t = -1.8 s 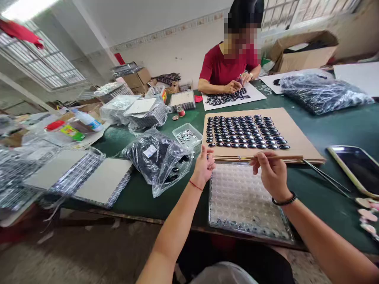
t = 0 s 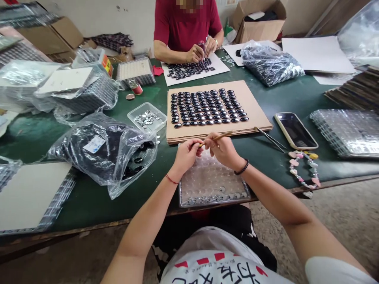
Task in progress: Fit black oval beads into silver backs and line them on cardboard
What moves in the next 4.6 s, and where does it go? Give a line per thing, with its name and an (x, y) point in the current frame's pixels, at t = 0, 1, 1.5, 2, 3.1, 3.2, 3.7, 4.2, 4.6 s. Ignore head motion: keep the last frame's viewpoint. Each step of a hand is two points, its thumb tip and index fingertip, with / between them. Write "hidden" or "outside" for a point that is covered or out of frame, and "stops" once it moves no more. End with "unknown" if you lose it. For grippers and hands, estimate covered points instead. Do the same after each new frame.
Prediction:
wooden picker stick: (218, 137) (227, 99) (233, 74) (235, 71) (214, 139) (210, 134) (223, 134) (235, 134) (252, 126)
black oval bead: (200, 146) (219, 111) (228, 86) (232, 78) hidden hidden hidden hidden hidden
left hand: (202, 143)/(204, 143) (205, 144)/(204, 141) (201, 145)/(202, 142) (201, 147)/(203, 143) (205, 149)/(210, 152) (202, 147)/(203, 153) (195, 138)/(197, 139) (183, 135)/(180, 129) (173, 139)/(175, 134)
right hand: (206, 140)/(207, 147) (219, 112)/(217, 109) (230, 87)/(230, 86) (231, 78)/(231, 81) (206, 147)/(212, 152) (202, 141)/(206, 147) (216, 132)/(212, 140) (223, 131)/(216, 135) (241, 119)/(236, 121)

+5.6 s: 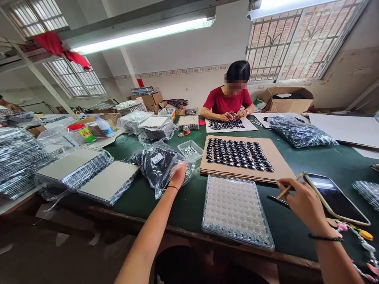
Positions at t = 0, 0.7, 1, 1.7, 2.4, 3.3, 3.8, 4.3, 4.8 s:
wooden picker stick: (288, 189) (241, 174) (251, 176) (269, 179) (262, 177) (246, 176) (244, 176) (249, 163) (242, 165)
black oval bead: hidden (220, 173) (224, 180) (227, 176) (228, 174) (228, 179) (227, 179) (228, 178) (232, 175)
left hand: (187, 165)/(188, 167) (228, 166)/(230, 169) (229, 175)/(230, 171) (235, 174)/(232, 174) (231, 170)/(230, 174) (236, 181)/(236, 178) (235, 180)/(237, 177) (236, 178)/(237, 176) (233, 174)/(234, 173)
right hand: (280, 186)/(279, 183) (239, 171)/(236, 172) (245, 170)/(240, 167) (257, 173)/(247, 172) (252, 173)/(243, 174) (238, 175)/(236, 179) (237, 176)/(236, 180) (244, 164)/(246, 174) (233, 171)/(234, 171)

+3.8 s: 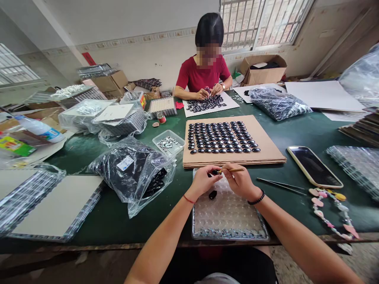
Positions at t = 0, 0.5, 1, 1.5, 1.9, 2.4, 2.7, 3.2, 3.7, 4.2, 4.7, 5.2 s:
wooden picker stick: (232, 170) (236, 153) (229, 156) (228, 155) (227, 156) (282, 136) (269, 141) (274, 140) (216, 223) (240, 163) (254, 161) (241, 166)
black oval bead: (214, 172) (215, 171) (219, 168) (217, 164) (219, 165) (271, 142) (265, 147) stops
black oval bead: hidden hidden hidden hidden hidden hidden hidden (207, 173) (207, 173) (205, 172) (203, 170) (201, 168)
left hand: (223, 175)/(224, 171) (223, 173)/(224, 169) (219, 169)/(221, 166) (218, 168)/(217, 164) (217, 168)/(218, 166) (208, 167)/(207, 157) (212, 171)/(212, 161) (210, 170)/(208, 165) (211, 168)/(210, 165) (214, 161)/(216, 162) (206, 159)/(207, 159) (205, 176)/(202, 162)
right hand: (224, 171)/(223, 175) (230, 155)/(233, 166) (219, 166)/(220, 165) (221, 165)/(222, 164) (220, 166)/(220, 164) (275, 143)/(272, 141) (268, 146)/(266, 146) (269, 142)/(252, 147) (213, 232)/(209, 239) (235, 162)/(228, 165) (246, 159)/(239, 161) (239, 164)/(232, 165)

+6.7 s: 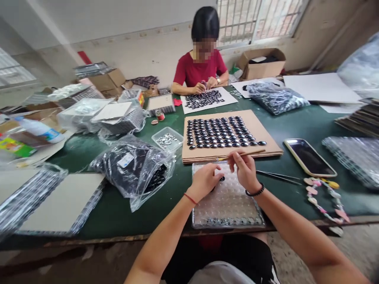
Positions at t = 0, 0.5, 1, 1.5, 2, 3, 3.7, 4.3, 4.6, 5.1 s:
wooden picker stick: (243, 155) (243, 152) (239, 156) (233, 161) (231, 160) (232, 153) (232, 151) (270, 129) (266, 132) (244, 202)
black oval bead: (221, 179) (214, 168) (213, 166) (213, 163) (212, 162) (207, 162) (219, 161) (262, 137) (260, 140) (260, 139)
left hand: (223, 174)/(222, 171) (223, 168)/(220, 170) (222, 166)/(220, 167) (221, 166)/(218, 161) (220, 165)/(218, 160) (210, 159)/(214, 159) (218, 161)/(220, 156) (211, 163)/(210, 153) (208, 159)/(210, 154) (215, 166)/(215, 155)
right hand: (235, 153)/(229, 157) (238, 150)/(230, 155) (231, 156)/(225, 162) (225, 160)/(221, 164) (224, 161)/(221, 165) (223, 154)/(218, 162) (224, 159)/(221, 159) (264, 136)/(263, 136) (265, 134)/(265, 135) (237, 205)/(233, 212)

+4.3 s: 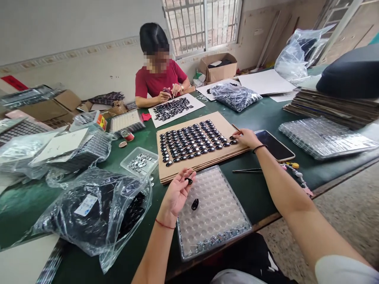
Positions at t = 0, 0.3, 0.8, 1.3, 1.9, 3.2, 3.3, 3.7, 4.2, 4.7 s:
wooden picker stick: (237, 129) (234, 133) (224, 223) (208, 189) (216, 167) (209, 166) (210, 165) (212, 163) (213, 180) (212, 183)
black oval bead: (189, 181) (187, 177) (193, 178) (183, 175) (190, 182) hidden hidden hidden (194, 181) (193, 181)
left hand: (189, 181)/(186, 170) (186, 177)/(186, 171) (194, 183)/(191, 171) (187, 177)/(187, 176) (198, 181)/(199, 176) (168, 172)/(172, 171) (150, 170)/(156, 169) (173, 173)/(173, 176) (200, 185)/(197, 179) (200, 184)/(198, 179)
right hand: (234, 137)/(233, 136) (233, 135)/(234, 136) (217, 229)/(216, 238) (196, 200)/(197, 205) (208, 170)/(203, 174) (209, 160)/(209, 165) (210, 159)/(210, 163) (211, 158)/(208, 164) (202, 184)/(198, 186) (201, 185)/(198, 188)

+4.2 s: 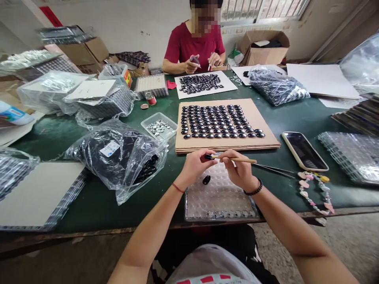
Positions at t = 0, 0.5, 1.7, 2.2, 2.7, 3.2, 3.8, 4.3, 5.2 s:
wooden picker stick: (237, 159) (235, 162) (236, 142) (232, 145) (230, 143) (263, 115) (297, 112) (215, 197) (234, 157)
black oval bead: (206, 180) (206, 180) (206, 180) (206, 180) (206, 180) (206, 180) (206, 166) (207, 162) (200, 157)
black oval bead: (208, 157) (208, 157) (216, 153) (214, 153) (209, 153) (256, 124) (255, 129) stops
left hand: (218, 161)/(215, 155) (218, 160)/(216, 155) (214, 157)/(214, 155) (211, 152)/(209, 151) (206, 150)/(208, 147) (211, 176)/(210, 168) (215, 170)/(217, 168) (217, 161)/(211, 166) (208, 153)/(208, 159)
right hand: (224, 160)/(218, 161) (222, 161)/(217, 162) (219, 153)/(220, 150) (218, 153)/(214, 150) (218, 150)/(213, 147) (261, 123)/(258, 122) (284, 117)/(263, 120) (205, 199)/(211, 206) (224, 155)/(222, 161)

